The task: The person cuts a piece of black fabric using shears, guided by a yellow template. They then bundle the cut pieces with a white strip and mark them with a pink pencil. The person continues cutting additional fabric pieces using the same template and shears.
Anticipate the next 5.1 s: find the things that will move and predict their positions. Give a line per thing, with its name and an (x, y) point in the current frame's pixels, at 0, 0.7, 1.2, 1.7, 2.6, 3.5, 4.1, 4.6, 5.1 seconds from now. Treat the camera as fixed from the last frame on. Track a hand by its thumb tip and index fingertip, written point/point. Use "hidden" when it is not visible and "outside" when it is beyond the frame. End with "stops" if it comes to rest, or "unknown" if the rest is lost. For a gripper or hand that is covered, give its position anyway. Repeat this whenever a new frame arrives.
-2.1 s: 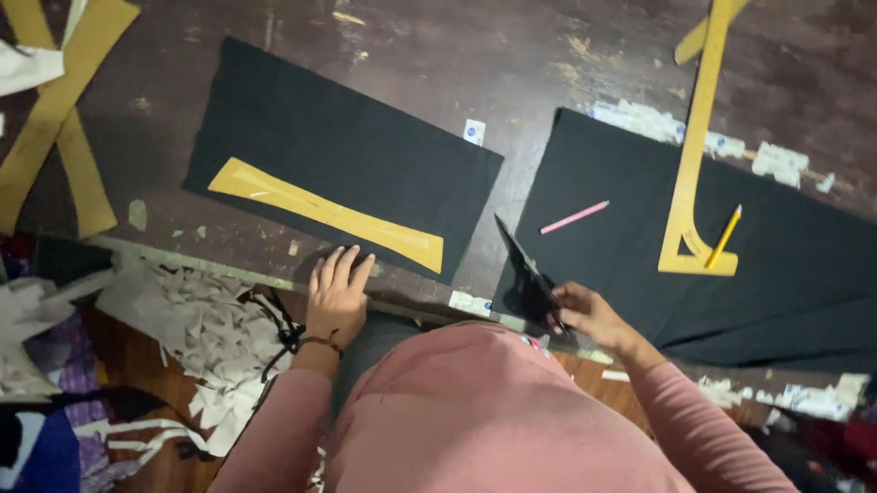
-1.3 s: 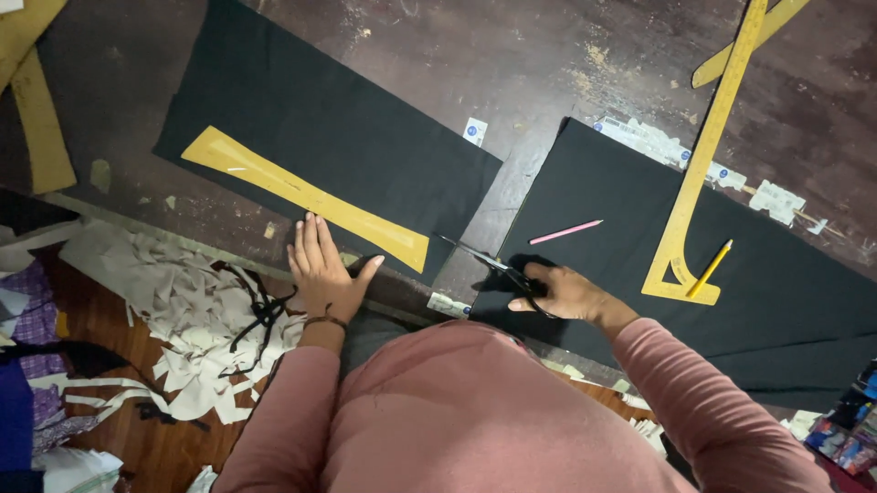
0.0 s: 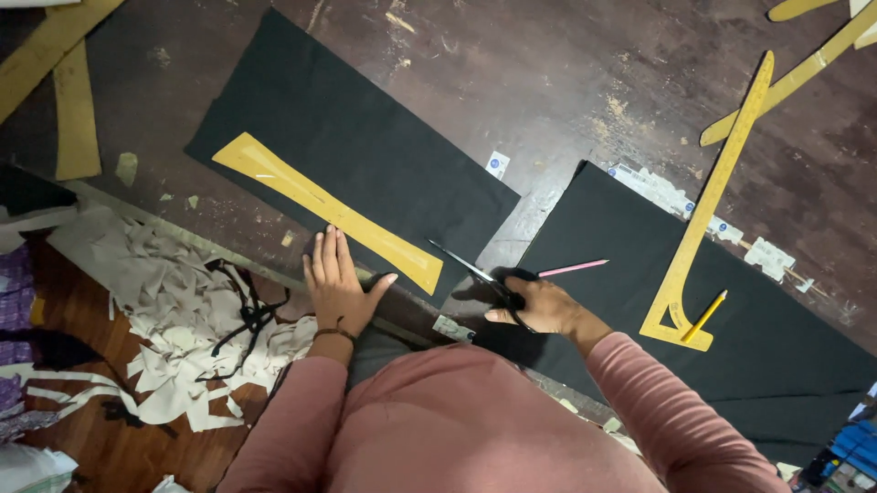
black-handled shears: (488, 281) (482, 275) (456, 257) (439, 245) (415, 227) (359, 188) (337, 174) (301, 155) (275, 135)
left hand: (394, 276)/(342, 233) (394, 276)/(343, 232) (394, 278)/(340, 232) (392, 280)/(340, 234) (321, 208)/(265, 166) (313, 202)/(277, 162) stops
right hand: (488, 316)/(508, 303) (477, 302)/(502, 296) (450, 292)/(479, 281) (434, 276)/(461, 266) (407, 254)/(439, 248) (351, 226)/(392, 219) (347, 211)/(368, 202) (292, 190)/(334, 189) (297, 169)/(299, 162)

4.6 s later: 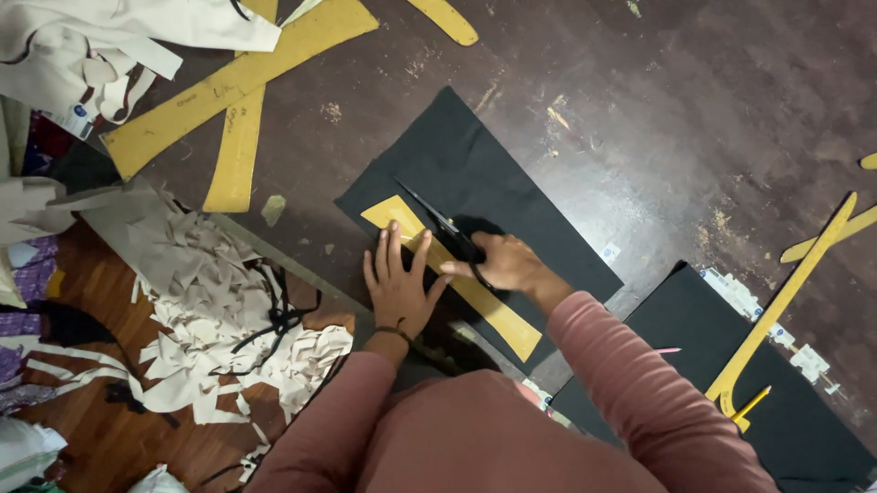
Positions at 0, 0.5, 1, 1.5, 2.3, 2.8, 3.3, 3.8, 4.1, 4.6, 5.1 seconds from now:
black-handled shears: (452, 231) (432, 209) (445, 228) (419, 183) (616, 244) (458, 219) (428, 192) (413, 377) (335, 378) (217, 284) (228, 271)
yellow flared template: (452, 271) (452, 271) (452, 271) (452, 271) (452, 271) (454, 273) (457, 279) (455, 291) stops
narrower black fabric strip: hidden hidden hidden hidden (462, 272) (454, 265) (458, 271) (453, 282) (453, 288) stops
left hand: (454, 274)/(427, 232) (452, 273)/(425, 235) (447, 279)/(427, 237) (445, 279)/(422, 242) (412, 163)/(427, 148) (367, 218)/(382, 198) (358, 228)/(374, 205) (338, 252)/(356, 250) (343, 259)/(356, 261) (330, 255)/(345, 265) (324, 252)/(343, 263)
right hand: (447, 269)/(471, 263) (452, 248)/(444, 235) (441, 263)/(463, 257) (428, 231)/(437, 226) (576, 262)/(599, 278) (451, 257)/(478, 256) (422, 233)/(448, 223) (383, 373)/(386, 385) (304, 379)/(290, 380) (176, 300)/(164, 279) (195, 280)/(181, 259)

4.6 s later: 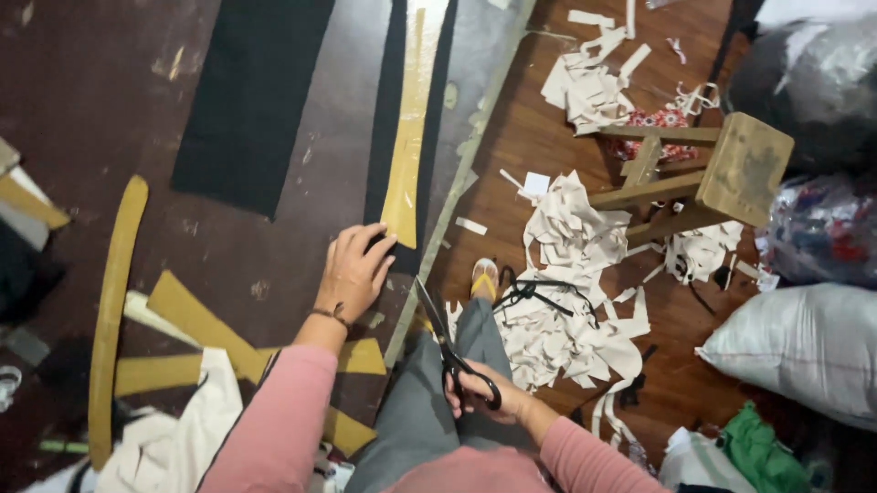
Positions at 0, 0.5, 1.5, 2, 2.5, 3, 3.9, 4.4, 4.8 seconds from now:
black-handled shears: (445, 345) (435, 339) (425, 319) (426, 301) (426, 275) (431, 241) (437, 206) (435, 177) (439, 151)
left hand: (388, 255)/(394, 239) (388, 261)/(394, 241) (410, 258)/(408, 212) (411, 260)/(405, 210) (412, 259)/(401, 208) (411, 255)/(400, 204) (420, 163)/(414, 121) stops
right hand: (460, 375)/(451, 386) (444, 363)/(432, 377) (433, 350)/(417, 366) (441, 329)/(415, 348) (433, 298)/(415, 320) (443, 266)/(419, 291) (448, 234)/(424, 259) (444, 203)/(422, 228) (444, 176)/(426, 204)

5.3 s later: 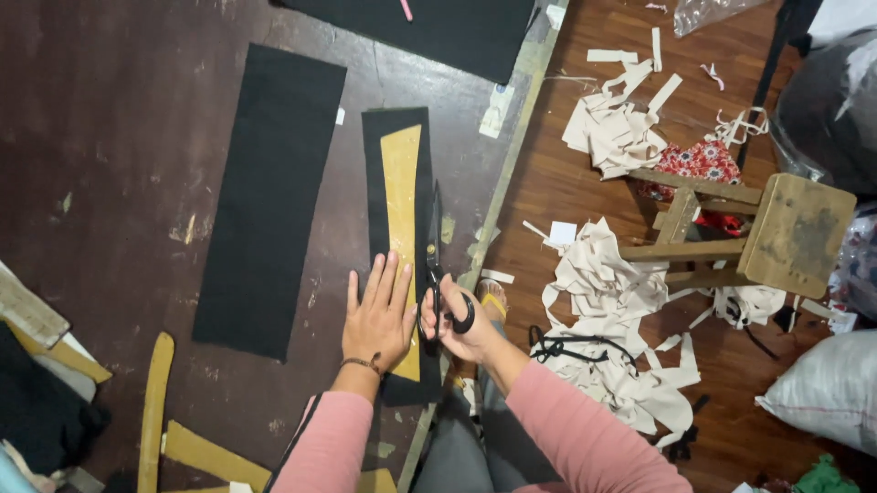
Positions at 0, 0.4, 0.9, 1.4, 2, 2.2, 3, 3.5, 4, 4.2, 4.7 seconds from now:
black-handled shears: (433, 255) (434, 215) (440, 137) (449, 92) (457, 97) stops
yellow flared template: (401, 244) (401, 244) (401, 244) (401, 244) (353, 180) (345, 175) stops
wider black fabric piece: (269, 201) (269, 201) (269, 201) (269, 201) (269, 201) (269, 201) (269, 201) (295, 212) (270, 204) stops
narrower black fabric strip: (400, 246) (400, 246) (400, 246) (400, 246) (431, 268) (385, 288) (205, 191) (161, 166) stops
left hand: (418, 305)/(412, 266) (419, 302)/(411, 262) (418, 306)/(409, 263) (399, 321)/(386, 281) (408, 380)/(401, 383) (368, 407)/(357, 410) (116, 322)/(57, 339) (295, 341)/(294, 342) (250, 330)/(249, 333) (267, 328)/(239, 334) (235, 328)/(236, 341)
right hand: (446, 273)/(427, 303) (448, 229)/(428, 263) (448, 152)/(437, 186) (456, 144)/(472, 118) (352, 184)/(331, 176) (391, 261)/(339, 266) (218, 23)/(190, 1) (324, 88)/(320, 86) (311, 88)/(278, 67) (304, 72)/(293, 59) (280, 58)/(285, 45)

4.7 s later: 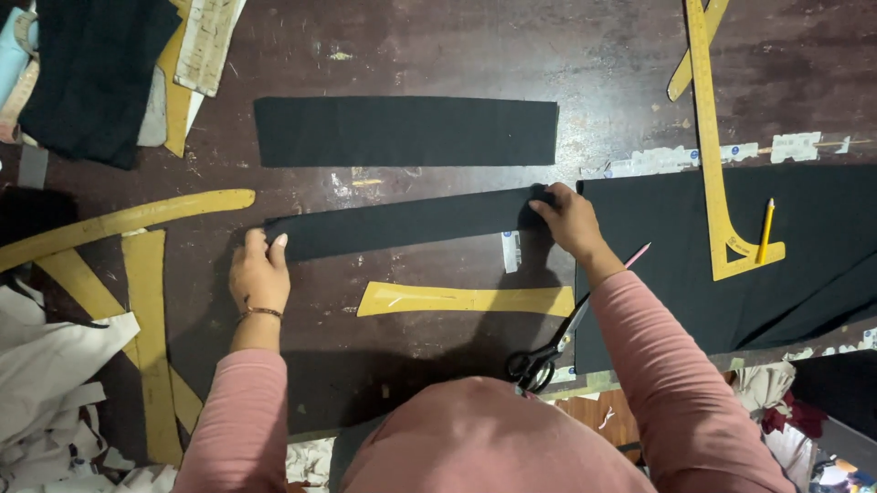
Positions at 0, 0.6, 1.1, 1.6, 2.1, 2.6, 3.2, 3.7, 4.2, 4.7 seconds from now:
yellow flared template: (466, 299) (454, 301) (441, 337) (446, 329) stops
wider black fabric piece: (411, 222) (406, 242) stops
narrower black fabric strip: (407, 131) (407, 131) (407, 131) (409, 129) (428, 130) (408, 247) (408, 245) (410, 242) (405, 244) (402, 245)
left hand: (280, 239)/(267, 242) (330, 318)/(332, 309) (360, 352)/(347, 345) (278, 178)/(277, 167) (286, 148)/(265, 144) (286, 285)/(261, 274) (286, 278)/(263, 268) (283, 279)/(267, 269) (280, 280)/(265, 270) (282, 281)/(265, 277)
right hand: (534, 203)/(544, 196) (535, 318)/(539, 293) (515, 332)/(514, 314) (554, 150)/(566, 154) (567, 132)/(584, 131) (534, 247)/(537, 236) (544, 243)/(550, 227) (545, 235)/(554, 230) (551, 236)/(556, 231) (544, 241)/(552, 238)

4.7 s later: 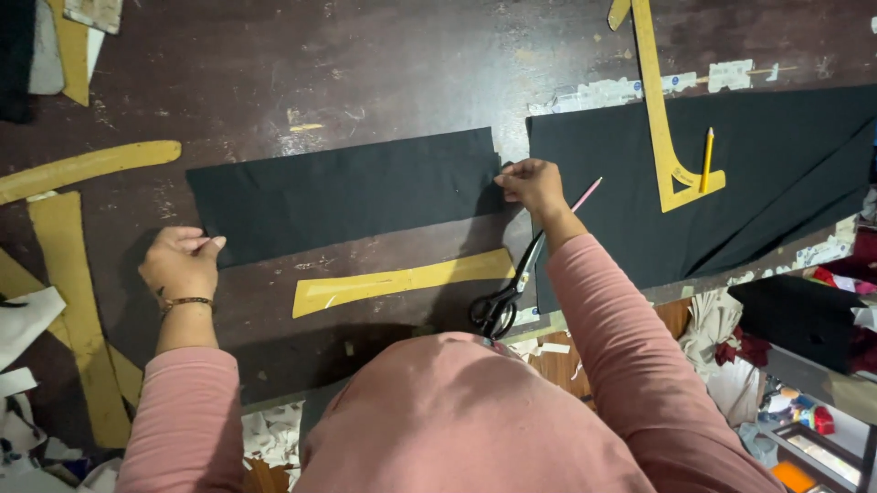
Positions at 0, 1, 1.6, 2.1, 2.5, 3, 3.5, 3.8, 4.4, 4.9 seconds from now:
black-handled shears: (511, 290) (511, 290) (513, 281) (529, 283) (552, 254) (528, 223) (530, 220) (514, 221) (488, 218) (467, 217)
wider black fabric piece: (354, 181) hidden (339, 193) (323, 210) (337, 225) stops
narrower black fabric strip: (351, 196) (360, 194) (337, 199) (323, 215) (336, 228) stops
left hand: (222, 241)/(201, 238) (222, 244)/(205, 234) (312, 259)/(298, 228) (375, 264)/(369, 228) (421, 275)/(413, 243) (448, 265)/(402, 236) (447, 265)/(402, 236) (447, 264)/(403, 234) (447, 262)/(404, 233) (437, 265)/(399, 235)
right hand: (495, 179)/(503, 176) (500, 179)/(507, 174) (494, 311)/(510, 309) (508, 315)/(517, 313) (569, 291)/(570, 279) (564, 255)/(569, 234) (558, 241)/(568, 226) (540, 242)/(549, 228) (506, 250)/(521, 229) (497, 235)/(488, 222)

